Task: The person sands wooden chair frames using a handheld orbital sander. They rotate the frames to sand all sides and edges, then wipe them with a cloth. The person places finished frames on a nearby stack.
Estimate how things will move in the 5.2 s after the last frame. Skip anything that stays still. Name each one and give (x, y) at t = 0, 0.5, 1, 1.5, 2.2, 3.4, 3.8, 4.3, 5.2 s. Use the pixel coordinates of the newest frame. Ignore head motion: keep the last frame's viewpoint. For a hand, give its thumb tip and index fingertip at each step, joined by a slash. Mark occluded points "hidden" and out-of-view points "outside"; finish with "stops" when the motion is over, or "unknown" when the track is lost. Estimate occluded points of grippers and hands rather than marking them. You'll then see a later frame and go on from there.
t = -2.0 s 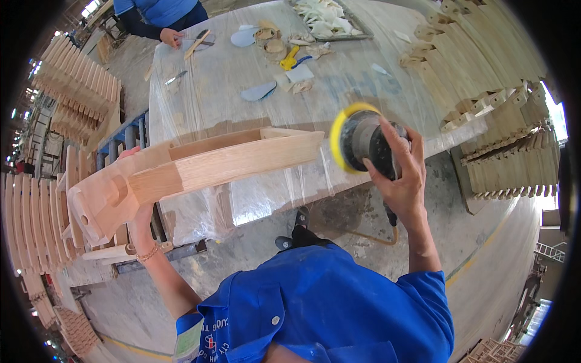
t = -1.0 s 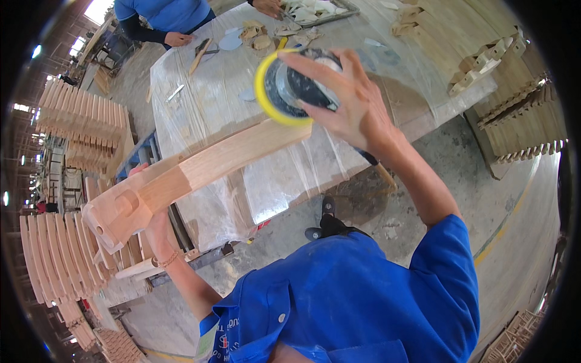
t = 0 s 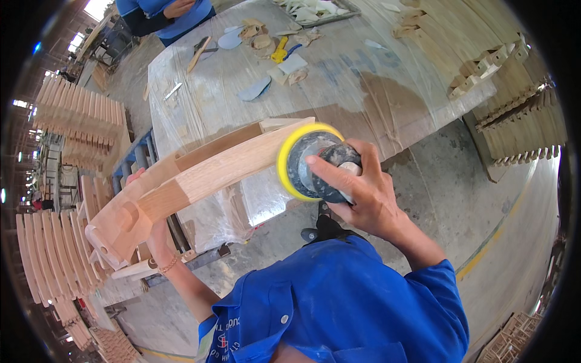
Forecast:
orbital sander with yellow pad: (320, 164) (364, 106) (221, 196) (277, 197) (298, 170) (330, 128) (323, 122) stops
wooden chair frame: (198, 172) (200, 175) (201, 178) (223, 195) (259, 200) (254, 195) (217, 214) (200, 198) (376, 89)
small pale blue sandpaper piece: (375, 44) (375, 44) (375, 44) (375, 44) (375, 44) (375, 44) (375, 44) (356, 46) hidden
left hand: (165, 188)/(140, 172) (168, 191)/(145, 174) (170, 194)/(148, 178) (169, 223)/(166, 204) (231, 236)/(231, 233) (225, 238)/(226, 233) (207, 250)/(212, 242) (208, 252)/(208, 236) (339, 69)/(326, 64)
right hand: (333, 201)/(308, 168) (370, 132)/(371, 85) (258, 216)/(205, 216) (280, 236)/(281, 203) (310, 174)/(287, 155) (327, 133)/(332, 102) (349, 101)/(349, 85) (350, 52)/(355, 45) (420, 108)/(413, 102)

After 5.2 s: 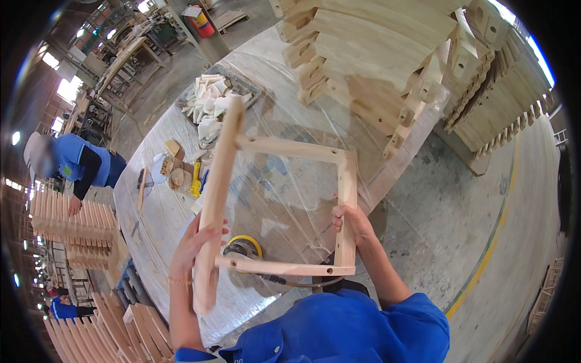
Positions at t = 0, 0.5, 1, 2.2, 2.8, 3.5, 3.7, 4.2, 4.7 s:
orbital sander with yellow pad: (242, 252) (242, 252) (242, 252) (242, 252) (242, 252) (247, 248) (247, 249) (204, 308) (202, 306)
wooden chair frame: (281, 207) (303, 178) (296, 169) (274, 182) stops
wooden chair frame: (150, 338) (150, 338) (150, 338) (150, 338) (151, 341) (144, 330) (141, 314) (159, 302) (158, 306)
left hand: (218, 233)/(217, 214) (239, 215)/(238, 193) (211, 198)/(205, 181) (188, 311)/(191, 308) (147, 358)/(154, 360) outside/(146, 356) (148, 354)/(134, 344) (151, 339)/(139, 331) (147, 337)/(145, 338)
right hand: (335, 208)/(334, 193) (352, 186)/(352, 176) (344, 175)/(346, 171) (264, 228)/(267, 230) (214, 296)/(213, 292) (259, 249)/(237, 228) (253, 248)/(235, 229) (216, 309)/(188, 299) (212, 309)/(187, 299)

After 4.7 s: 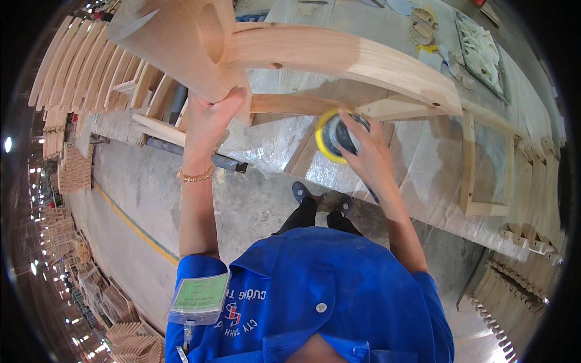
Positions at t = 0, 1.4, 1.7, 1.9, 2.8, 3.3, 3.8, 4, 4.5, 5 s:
orbital sander with yellow pad: (342, 135) (443, 194) (435, 193) (447, 175) (468, 202) (469, 160) (330, 127) (322, 137) (478, 173) (416, 199)
wooden chair frame: (313, 77) (297, 125) (315, 149) (315, 156) (305, 129) (309, 107) (261, 117) (323, 103) (317, 146) (320, 145)
left hand: (239, 88)/(232, 85) (245, 140)/(227, 112) (260, 170)/(238, 140) (260, 182)/(233, 144) (241, 163)/(230, 127) (253, 113)/(241, 86) (247, 111)/(237, 89) (248, 116)/(239, 95) (235, 157)/(242, 141) (263, 157)/(274, 155)
right hand: (340, 149)/(341, 112) (440, 205)/(468, 174) (427, 227)/(450, 194) (442, 208)/(471, 172) (462, 216)/(502, 199) (465, 181)/(494, 144) (340, 179)/(300, 125) (315, 185)/(289, 151) (472, 184)/(507, 169) (418, 214)/(423, 185)

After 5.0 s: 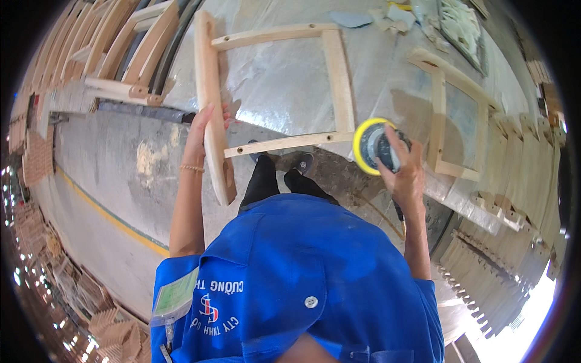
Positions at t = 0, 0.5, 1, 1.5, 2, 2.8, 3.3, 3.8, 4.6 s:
orbital sander with yellow pad: (379, 147) (264, 151) (346, 70) (338, 68) (350, 97) (392, 103) stops
right hand: (383, 164)/(388, 130) (283, 175)/(248, 152) (344, 77)/(348, 42) (338, 74)/(339, 38) (348, 107)/(353, 71) (387, 105)/(411, 86) (387, 105)/(410, 87) stops

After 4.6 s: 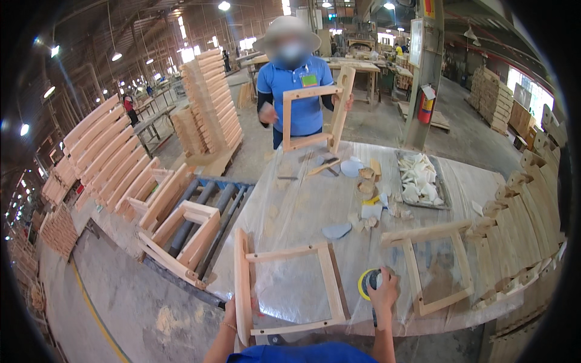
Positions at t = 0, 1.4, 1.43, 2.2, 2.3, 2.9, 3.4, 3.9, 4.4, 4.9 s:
left hand: (237, 291)/(250, 292) (236, 293)/(249, 294) (236, 293)/(249, 294) (237, 294)/(249, 296) (238, 293)/(249, 296) (244, 273)/(254, 276) stops

